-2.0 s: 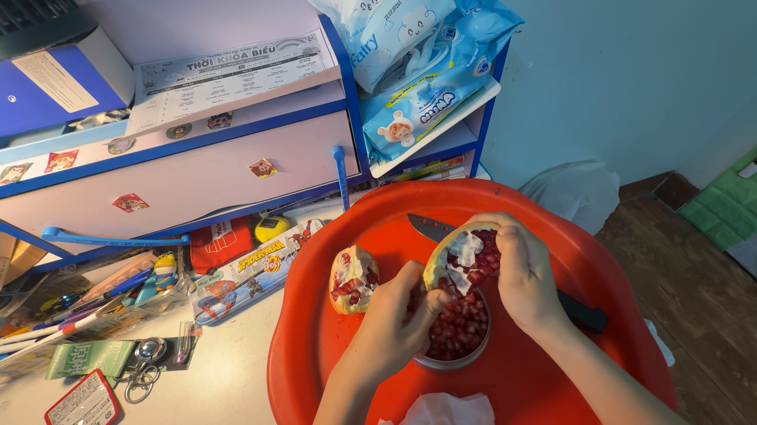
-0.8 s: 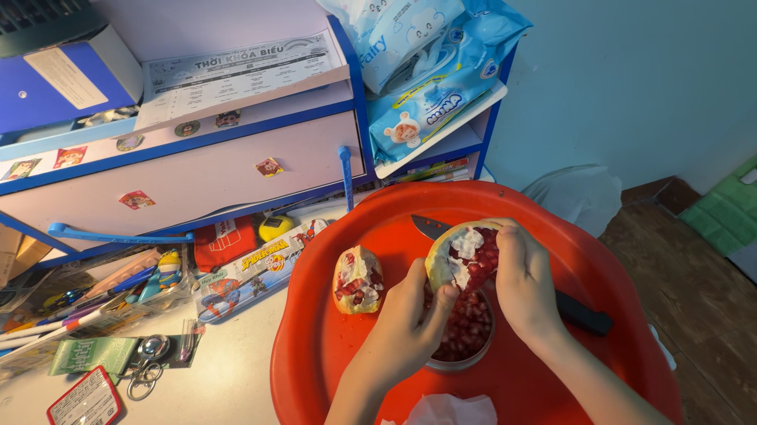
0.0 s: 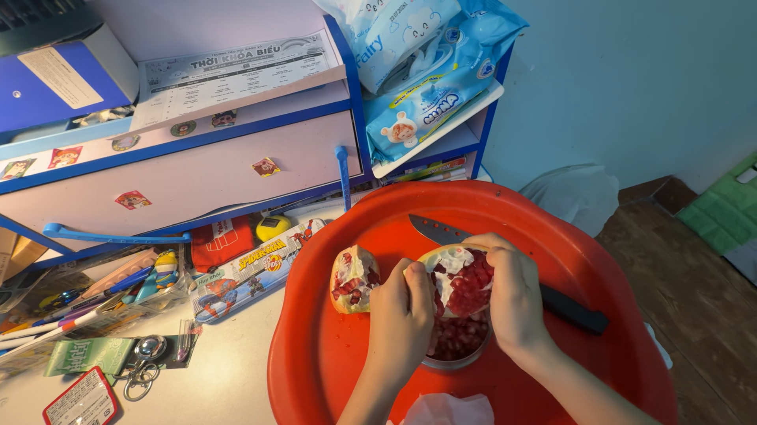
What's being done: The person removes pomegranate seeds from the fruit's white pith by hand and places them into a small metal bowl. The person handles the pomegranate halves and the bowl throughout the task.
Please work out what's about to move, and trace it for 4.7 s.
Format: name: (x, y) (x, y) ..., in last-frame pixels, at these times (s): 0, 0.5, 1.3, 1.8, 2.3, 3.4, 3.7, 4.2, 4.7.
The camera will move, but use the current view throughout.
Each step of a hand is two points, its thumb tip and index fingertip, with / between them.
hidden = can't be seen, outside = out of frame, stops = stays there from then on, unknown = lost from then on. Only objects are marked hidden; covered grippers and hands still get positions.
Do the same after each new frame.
pomegranate section with rind and red seeds: (458, 279) (454, 276) (445, 274) (450, 278) (436, 263) (427, 265) (430, 267) (434, 271) (427, 273)
left hand: (414, 264)/(427, 295) (412, 262)/(424, 294) (402, 264)/(411, 292) (405, 269)/(413, 296) (394, 261)/(404, 281) (398, 269)/(398, 287) (395, 268)/(397, 287) (399, 271)/(400, 293) (406, 273)/(401, 292)
right hand: (495, 255)/(461, 252) (491, 245)/(457, 247) (479, 243)/(445, 245) (486, 240)/(454, 240) (469, 222)/(443, 218) (489, 260)/(488, 262) (675, 258)/(676, 262) (637, 250)/(637, 250) (452, 312)/(443, 290)

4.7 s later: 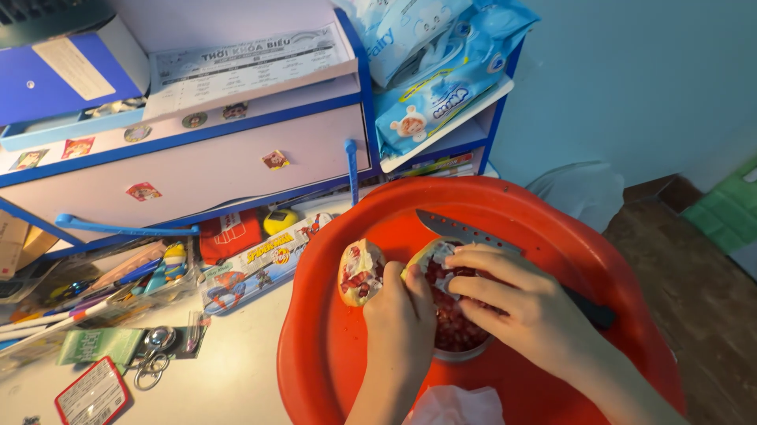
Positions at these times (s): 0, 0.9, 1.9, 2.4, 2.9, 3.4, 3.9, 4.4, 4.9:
pomegranate section with rind and red seeds: (438, 269) (445, 269) (443, 253) (437, 268) (445, 273) (451, 262) (466, 256) (469, 251) (459, 253)
left hand: (416, 269)/(410, 288) (414, 269)/(411, 291) (404, 278)/(415, 276) (411, 270)/(425, 292) (408, 271)/(428, 297) (439, 265)/(427, 267) (457, 299)/(444, 270) (439, 278)/(443, 255) (448, 273)/(429, 282)
right hand: (462, 307)/(454, 286) (644, 217)/(644, 218) (456, 244)/(450, 242) (461, 255)/(443, 235) (473, 254)/(446, 234) (476, 245)/(463, 222) (493, 232)/(470, 213) (495, 234)/(471, 213) (485, 238)/(462, 215)

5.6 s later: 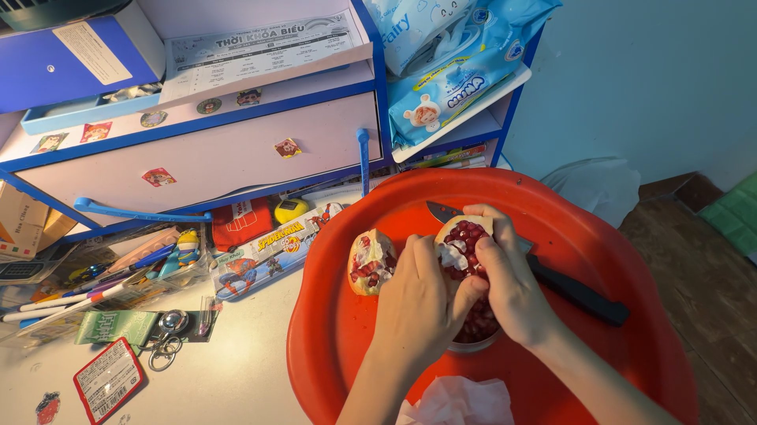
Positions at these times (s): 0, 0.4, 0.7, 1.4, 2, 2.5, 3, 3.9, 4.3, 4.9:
pomegranate section with rind and red seeds: (461, 248) (465, 251) (465, 254) (462, 261) (471, 257) (449, 254) (451, 255) (452, 260) (452, 263) (437, 250)
left hand: (488, 279)/(436, 254) (458, 260)/(430, 268) (436, 255)/(432, 270) (430, 260)/(430, 279) (451, 259)/(439, 279) (427, 259)/(418, 273) (434, 266)/(421, 274) (436, 268)/(420, 280) (438, 269)/(422, 281) (404, 252)/(413, 270)
right hand: (490, 239)/(469, 214) (489, 245)/(465, 225) (489, 244)/(461, 231) (473, 244)/(455, 224) (455, 265)/(458, 213) (440, 273)/(456, 206) (450, 256)/(455, 244) (453, 258)/(456, 240) (461, 251)/(465, 245) (433, 298)/(455, 245)

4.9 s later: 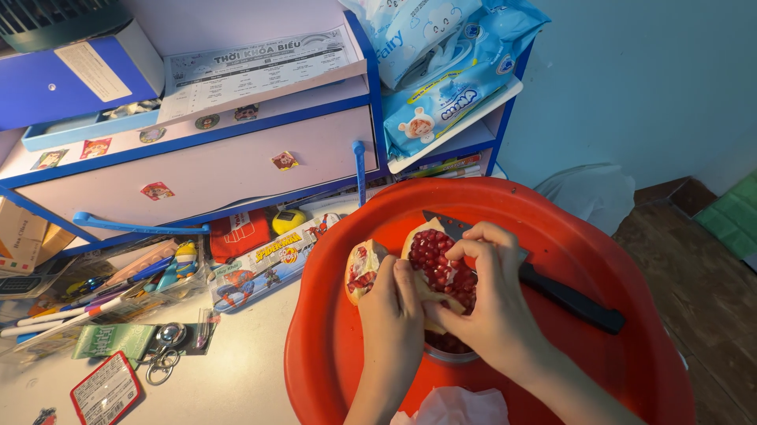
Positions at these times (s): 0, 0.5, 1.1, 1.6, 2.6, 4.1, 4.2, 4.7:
left hand: (401, 262)/(410, 280) (399, 264)/(402, 275) (405, 262)/(404, 276) (398, 262)/(409, 276) (411, 265)/(420, 283) (403, 274)/(394, 275) (400, 272)/(391, 265) (410, 276)/(400, 278)
right hand: (430, 307)/(451, 255) (438, 300)/(453, 245) (455, 270)/(456, 238) (450, 276)/(447, 250) (473, 248)/(443, 238) (464, 266)/(457, 281) (466, 270)/(456, 280) (464, 263)/(449, 251)

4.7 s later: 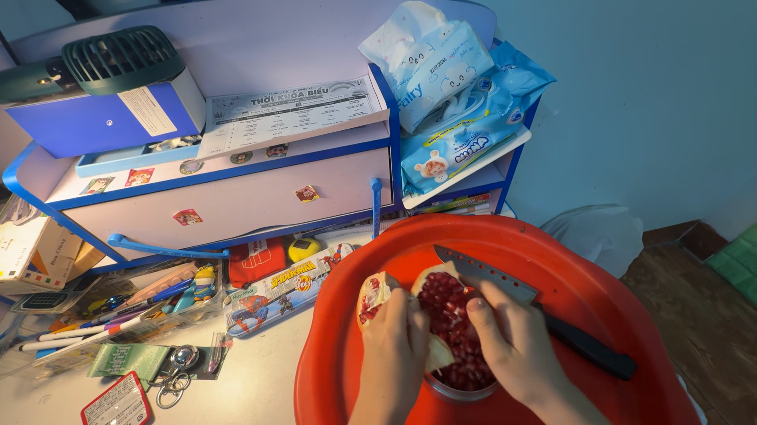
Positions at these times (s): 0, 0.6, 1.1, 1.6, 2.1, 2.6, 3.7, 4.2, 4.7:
pomegranate section with rind and red seeds: (442, 297) (461, 307) (453, 302) (456, 304) (454, 304) (455, 304) (455, 304) (451, 303) (456, 311)
left hand: (420, 310)/(410, 312) (442, 321)/(431, 332) (439, 315)/(427, 322) (447, 331)/(435, 334) (447, 332)/(434, 334) (444, 333)/(433, 333) (439, 319)/(425, 328) (446, 315)/(431, 329) (450, 321)/(447, 338)
right hand: (473, 300)/(458, 287) (459, 298)/(458, 319) (465, 295)/(464, 264) (457, 308)/(448, 287) (459, 307)/(452, 277) (470, 304)/(453, 277) (449, 306)/(449, 267) (455, 319)/(458, 270) (461, 310)/(446, 283)

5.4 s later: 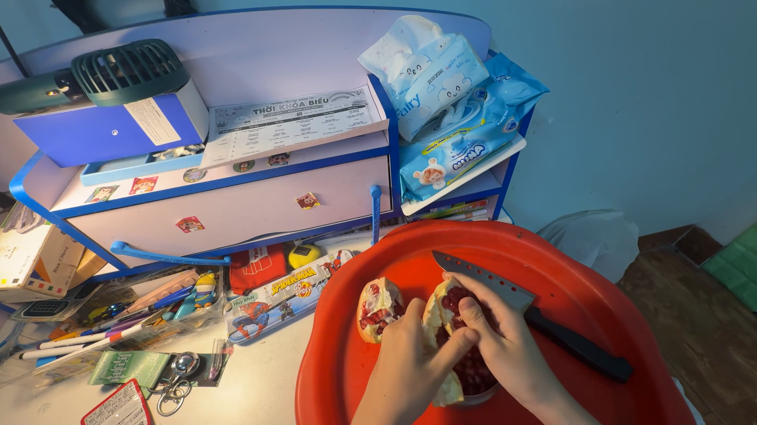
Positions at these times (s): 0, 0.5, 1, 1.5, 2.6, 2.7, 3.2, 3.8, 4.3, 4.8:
pomegranate section with rind and red seeds: (450, 314) (447, 313) (448, 312) (448, 310) (458, 312) (458, 314) (451, 324) stops
left hand: (459, 326)/(435, 332) (439, 325)/(436, 324) (443, 328)/(436, 330) (439, 327)/(433, 324) (444, 309)/(441, 309) (444, 302)/(442, 311) (422, 297)/(442, 323) (418, 305)/(440, 339) (417, 307)/(442, 343) (423, 316)/(445, 341)
right hand: (466, 299)/(451, 275) (446, 337)/(453, 274) (454, 322)/(454, 285) (464, 319)/(455, 282) (466, 308)/(458, 273) (461, 316)/(455, 275) (456, 329)/(444, 294) (462, 315)/(448, 308) (468, 307)/(448, 307) (471, 309)/(450, 308)

